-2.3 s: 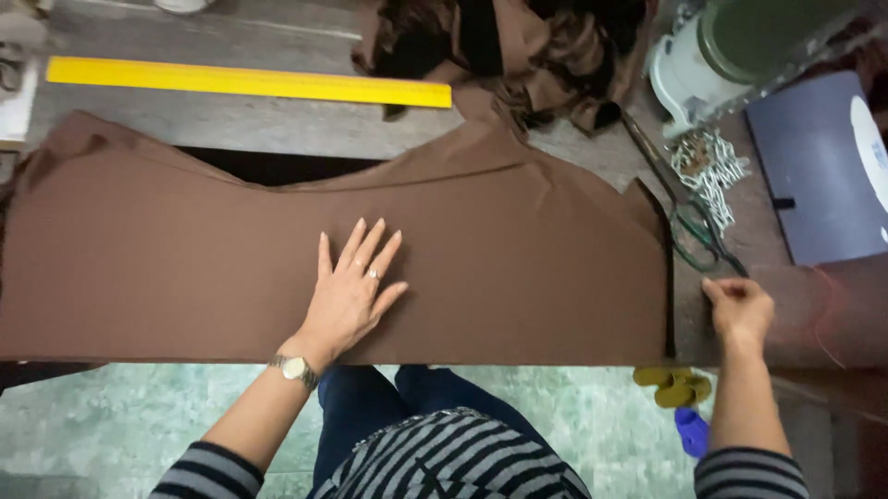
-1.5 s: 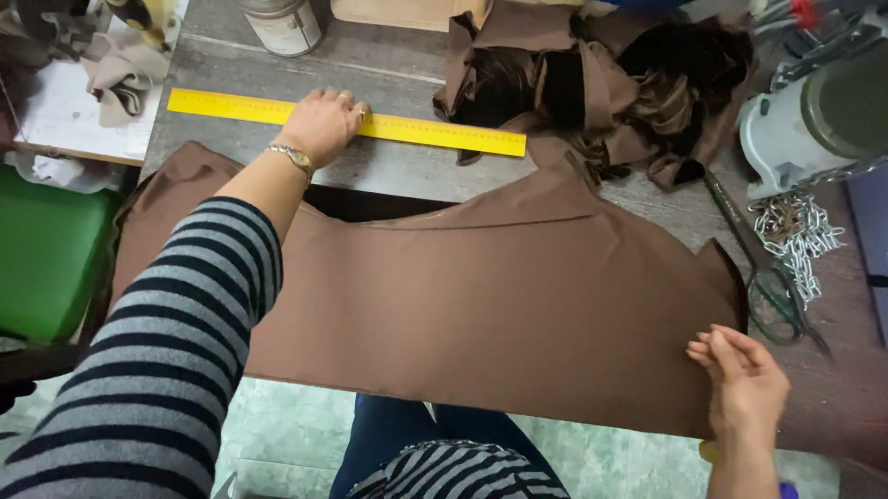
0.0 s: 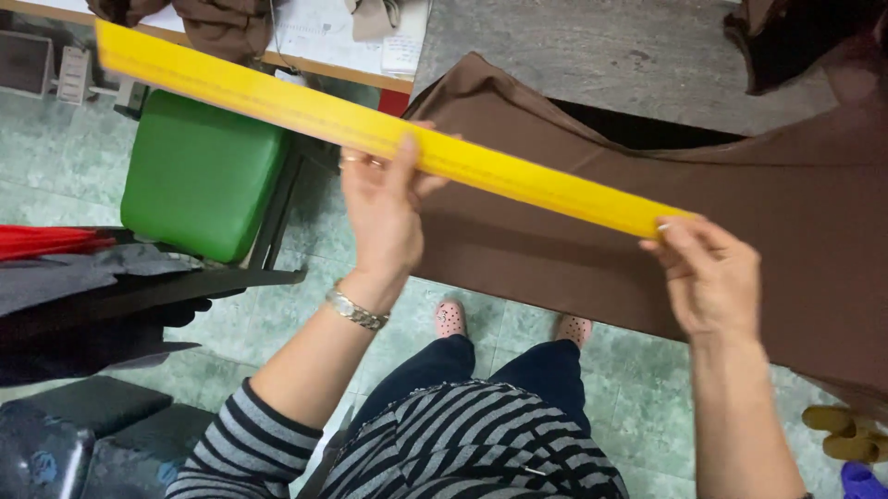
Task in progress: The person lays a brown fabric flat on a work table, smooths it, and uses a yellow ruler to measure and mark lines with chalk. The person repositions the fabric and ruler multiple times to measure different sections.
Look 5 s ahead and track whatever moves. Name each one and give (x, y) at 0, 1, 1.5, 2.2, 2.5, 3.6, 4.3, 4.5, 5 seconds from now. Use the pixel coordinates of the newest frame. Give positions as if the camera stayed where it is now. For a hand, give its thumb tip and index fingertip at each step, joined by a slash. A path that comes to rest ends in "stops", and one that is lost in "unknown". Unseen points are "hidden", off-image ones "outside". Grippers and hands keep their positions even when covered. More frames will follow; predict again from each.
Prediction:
yellow ruler: (402, 141) (599, 271) (584, 282) (589, 285) (588, 283) (563, 282) (560, 282) (560, 283) (551, 278)
left hand: (414, 138)/(398, 124) (391, 217)/(384, 224) (392, 230)/(377, 241) (395, 232)/(376, 243) (394, 234)/(378, 244) (379, 234)/(359, 244) (383, 237)/(363, 240) (382, 236)/(363, 232) (413, 255)/(413, 235)
right hand: (664, 230)/(665, 222) (834, 314)/(823, 307) (814, 330)/(806, 319) (819, 329)/(815, 330) (815, 326)/(806, 319) (794, 327)/(793, 334) (790, 326)/(785, 332) (785, 327)/(781, 331) (842, 324)/(833, 326)

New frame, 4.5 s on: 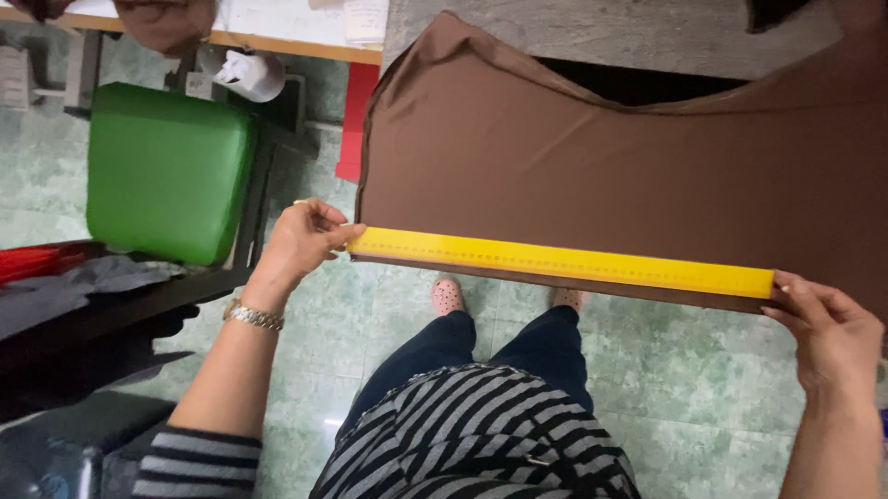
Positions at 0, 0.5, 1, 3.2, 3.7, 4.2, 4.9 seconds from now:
yellow ruler: (559, 262) (549, 256) (560, 254) (769, 150) (821, 178) outside outside
left hand: (362, 228)/(340, 225) (398, 245)/(395, 223) (467, 263)/(465, 234) (594, 242)/(570, 224) (607, 251)/(595, 226) (633, 243)/(634, 235) (667, 221)/(667, 209)
right hand: (789, 280)/(784, 284) (847, 271)/(837, 273) outside unknown

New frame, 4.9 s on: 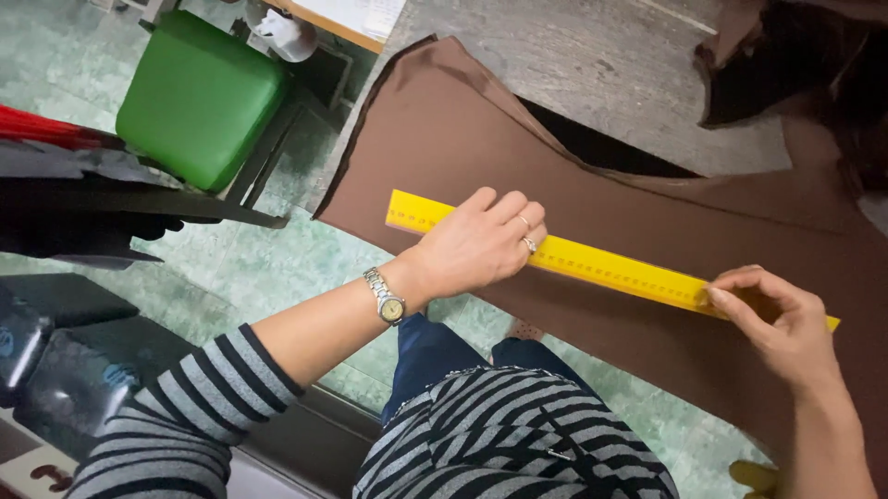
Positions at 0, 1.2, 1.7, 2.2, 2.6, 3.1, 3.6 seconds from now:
yellow ruler: (608, 270) (597, 201) (654, 9) outside (732, 22) stops
left hand: (529, 238)/(530, 226) (327, 159)/(318, 132) (366, 173)/(361, 146) (397, 151)/(405, 126) (432, 121)/(451, 107) (423, 134)/(455, 106) (420, 135)/(452, 103)
right hand: (712, 295)/(710, 295) (704, 252)/(703, 252) (707, 96)/(711, 90) (704, 73)/(709, 53) outside (855, 309)/(865, 291) (854, 312)/(868, 291)

